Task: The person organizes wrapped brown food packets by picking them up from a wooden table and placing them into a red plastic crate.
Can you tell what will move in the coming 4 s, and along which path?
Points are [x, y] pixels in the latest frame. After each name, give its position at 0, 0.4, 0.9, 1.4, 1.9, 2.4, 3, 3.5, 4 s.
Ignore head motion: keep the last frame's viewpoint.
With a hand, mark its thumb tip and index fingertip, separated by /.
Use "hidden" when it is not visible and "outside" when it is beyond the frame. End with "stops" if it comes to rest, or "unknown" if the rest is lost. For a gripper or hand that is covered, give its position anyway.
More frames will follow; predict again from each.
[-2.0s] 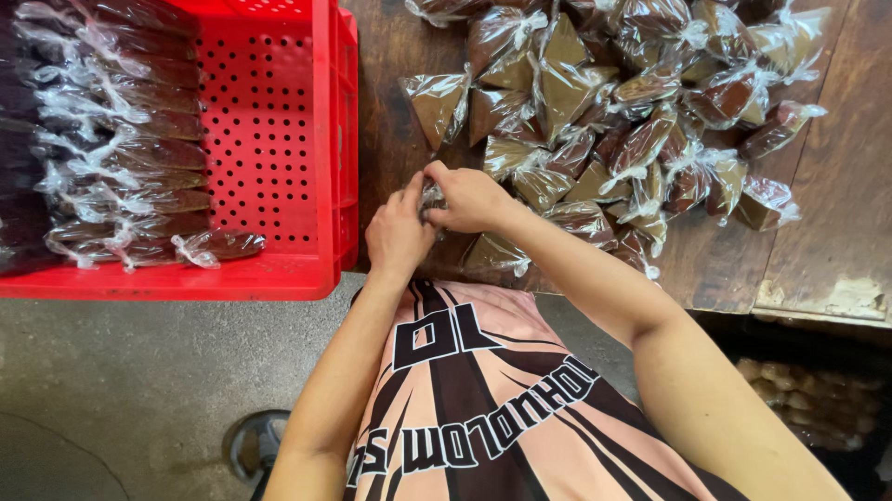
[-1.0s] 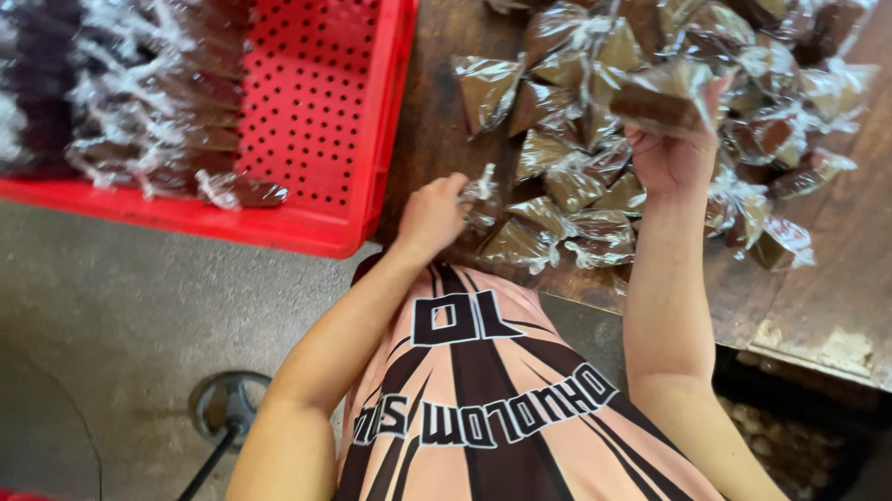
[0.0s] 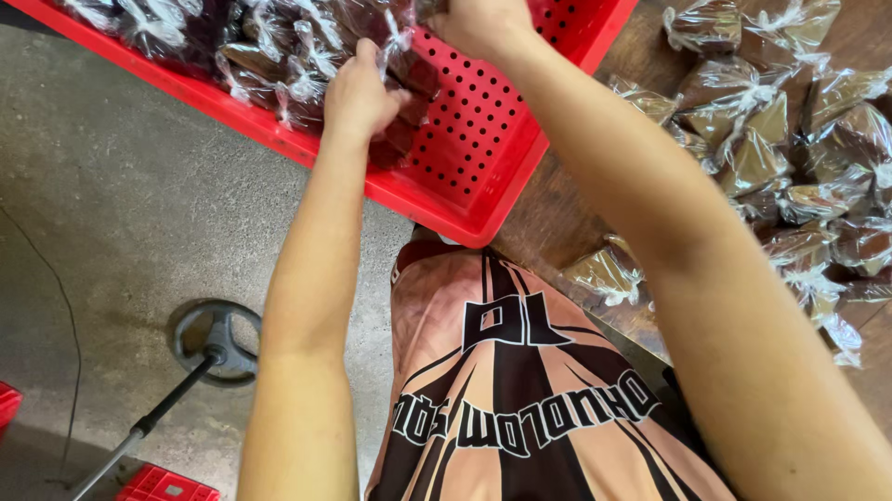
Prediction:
bunch of wrapped brown packets: [401, 100] [409, 110] [383, 114] [421, 118] [468, 122] stops
wrapped brown packet: [404, 21] [414, 49] [404, 51] [437, 58] stops
wrapped olive-brown packet: [757, 150] [757, 150] [757, 150] [757, 151] [727, 200] [631, 240] [602, 235] [577, 231] [583, 225]
wrapped brown packet: hidden hidden hidden hidden hidden outside [749, 230] hidden hidden
wrapped brown triangular packet: hidden hidden hidden hidden hidden hidden hidden outside [879, 203]
left hand: [402, 87]/[375, 54] [385, 107]/[373, 56] [400, 108]/[362, 39] [568, 137]/[584, 99] [716, 258]/[707, 197] [652, 259]/[628, 231] [731, 286]/[784, 227] [598, 233]/[594, 209] [601, 231]/[599, 210]
right hand: [431, 25]/[438, 3] [418, 77]/[414, 15] [451, 114]/[458, 67] [736, 169]/[797, 147] [738, 214]/[773, 174] [865, 168]/outside [782, 230]/[764, 220] outside [856, 208]/outside

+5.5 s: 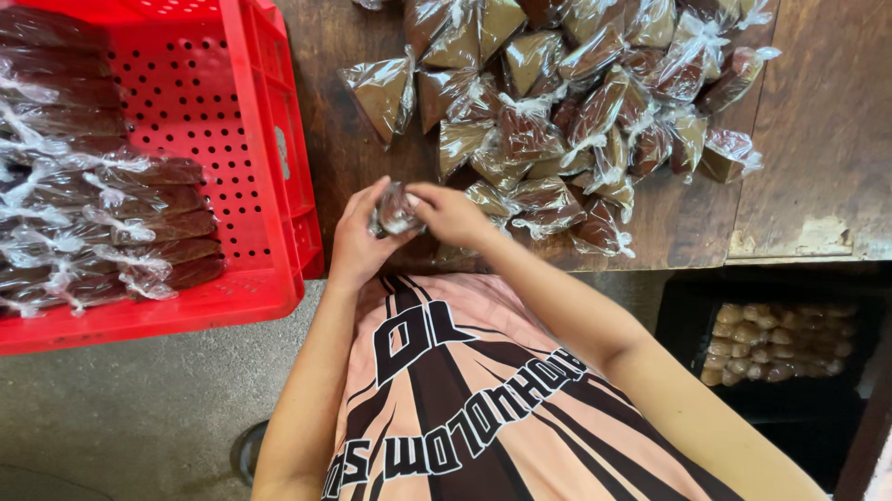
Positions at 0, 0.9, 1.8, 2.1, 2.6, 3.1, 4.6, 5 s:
wrapped brown packet: [592, 49] [608, 33] [421, 218] [421, 221] [422, 234] [341, 184] [99, 114] hidden
wrapped olive-brown packet: [532, 60] [532, 60] [532, 60] [543, 65] [514, 55] [527, 30] [89, 80] hidden
wrapped olive triangular packet: hidden hidden hidden hidden hidden hidden [389, 133] [182, 55]
wrapped brown triangular packet: hidden hidden hidden hidden hidden hidden [466, 121] [440, 157]
left hand: [409, 231]/[386, 183] [409, 221]/[392, 202] [419, 226]/[405, 195] [417, 227]/[405, 201] [416, 240]/[412, 219] [314, 208]/[280, 159] [403, 141]/[386, 111] [188, 67]/[152, 12]
right hand: [417, 195]/[411, 187] [614, 45]/[629, 38] [433, 185]/[428, 174] [547, 61]/[578, 67] [527, 33]/[557, 40] [571, 27]/[576, 31] [470, 83]/[442, 82] [462, 119]/[416, 138]

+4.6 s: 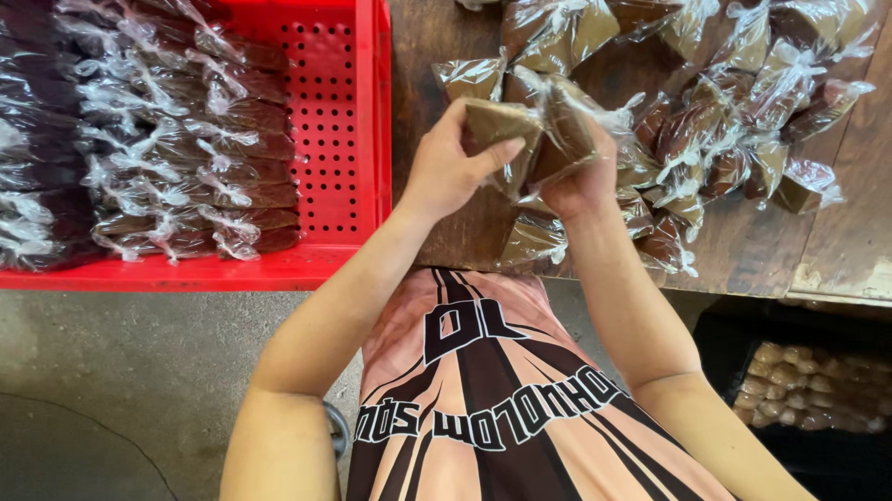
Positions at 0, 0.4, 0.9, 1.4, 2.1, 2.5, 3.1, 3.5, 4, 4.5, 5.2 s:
wrapped olive triangular packet: [499, 139] [337, 46] [216, 25] [232, 53] hidden hidden hidden hidden hidden hidden hidden
wrapped brown triangular packet: [569, 136] [535, 168] [454, 115] outside [245, 46] hidden hidden hidden hidden hidden hidden
wrapped reddish-brown packet: [620, 150] [620, 150] [620, 150] [620, 150] [620, 150] [620, 150] [620, 150] [620, 150] [620, 150] [596, 240] [559, 205]
wrapped olive-brown packet: hidden hidden hidden hidden hidden hidden hidden hidden hidden [756, 148] [715, 128]
left hand: [515, 148]/[497, 118] [344, 57]/[318, 5] [200, 24]/outside [232, 49]/[174, 3] [73, 129]/[5, 91] [41, 244]/[6, 233] [473, 236]/[474, 175] [569, 288]/[596, 248] [571, 242]/[592, 208] [633, 261]/[640, 205] [587, 209]/[562, 192]
right hand: [581, 101]/[552, 97] [565, 134]/[516, 147] [451, 139]/[478, 100] [204, 14]/outside [214, 40]/[243, 13] [342, 56]/[309, 29] [651, 135]/[660, 114] [653, 211]/[672, 189] [680, 176]/[722, 149] [641, 256]/[641, 220] [687, 144]/[729, 108]

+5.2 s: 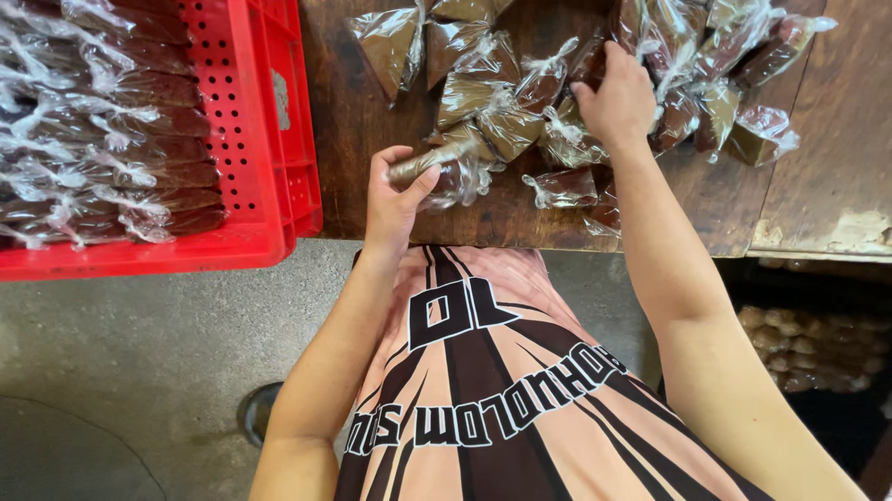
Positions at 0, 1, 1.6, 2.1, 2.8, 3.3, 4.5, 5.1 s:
wrapped reddish-brown packet: [439, 170] [133, 246] outside [91, 246] [112, 245] [68, 243] stops
wrapped olive-brown packet: [592, 67] [229, 172] [40, 268] [83, 267] stops
wrapped brown triangular packet: [569, 136] [569, 136] [569, 136] [569, 136] [569, 136] [569, 136] [524, 159] [361, 216]
left hand: [430, 173]/[411, 156] outside outside [55, 254]/[60, 224] [97, 276]/[101, 228] [3, 272]/outside [294, 241]/[279, 202] [334, 211]/[343, 182]
right hand: [578, 89]/[614, 43] [217, 128]/[233, 110] [47, 288]/[36, 276] [152, 270]/[156, 245] [191, 254]/[194, 235] [107, 269]/[101, 254] [524, 158]/[533, 156] [387, 210]/[387, 203]

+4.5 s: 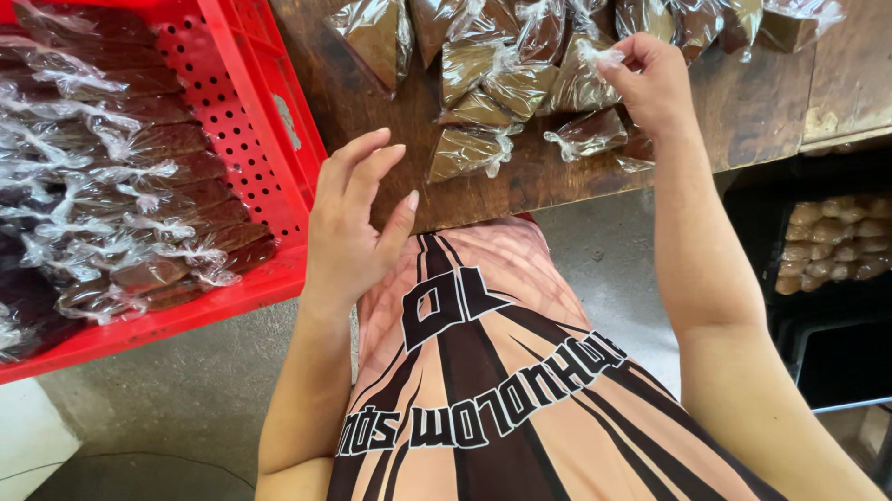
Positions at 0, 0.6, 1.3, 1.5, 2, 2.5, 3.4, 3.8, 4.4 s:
wrapped brown triangular packet: [580, 78] [428, 174] [412, 178] [416, 179] [417, 225] [435, 249] [437, 288] [470, 270] [409, 274]
wrapped olive-brown packet: hidden [581, 48] [548, 72] [496, 132] [435, 219] [438, 236] [446, 269] [478, 256] [411, 262]
wrapped reddish-brown packet: hidden [532, 25] [532, 25] [532, 25] [534, 23] [529, 33] [448, 248] [485, 241] [406, 261]
wrapped dark reddish packet: [590, 134] [590, 134] [590, 134] [590, 134] [590, 134] [590, 134] [590, 134] [619, 115] [563, 56]
left hand: [410, 196]/[394, 150] [421, 165]/[413, 136] [405, 181]/[410, 155] [398, 177]/[428, 142] [400, 226]/[413, 174] [445, 283]/[429, 198] [428, 321]/[434, 211] [468, 303]/[470, 217] [391, 314]/[421, 228]
right hand: [600, 67]/[608, 64] [471, 154]/[467, 147] [558, 103]/[569, 63] [509, 159]/[502, 112] [525, 39]/[552, 20] [543, 30]/outside [456, 240]/[491, 265] [540, 127]/[527, 70] [581, 40]/[571, 22]

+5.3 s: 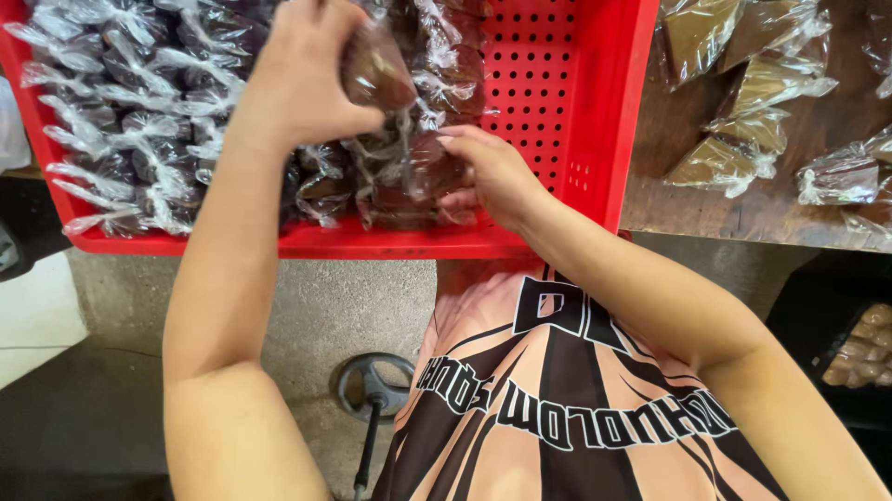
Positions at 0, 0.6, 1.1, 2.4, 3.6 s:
wrapped brown triangular packet: [374, 70] [400, 117] hidden [473, 114] [473, 114]
wrapped dark reddish packet: [435, 164] [406, 173] [433, 178] [526, 165] [526, 165]
wrapped olive triangular packet: hidden hidden hidden [702, 189] [696, 227]
wrapped dark reddish packet: [840, 181] [840, 181] [840, 181] [835, 215] [634, 257]
left hand: [376, 114]/[361, 26] [442, 57]/[419, 40] [454, 40]/[426, 47] [721, 211]/[711, 178] [722, 251]/[708, 197]
right hand: [450, 143]/[435, 138] [409, 206]/[405, 180] [412, 210]/[404, 184] [849, 244]/[889, 203] outside

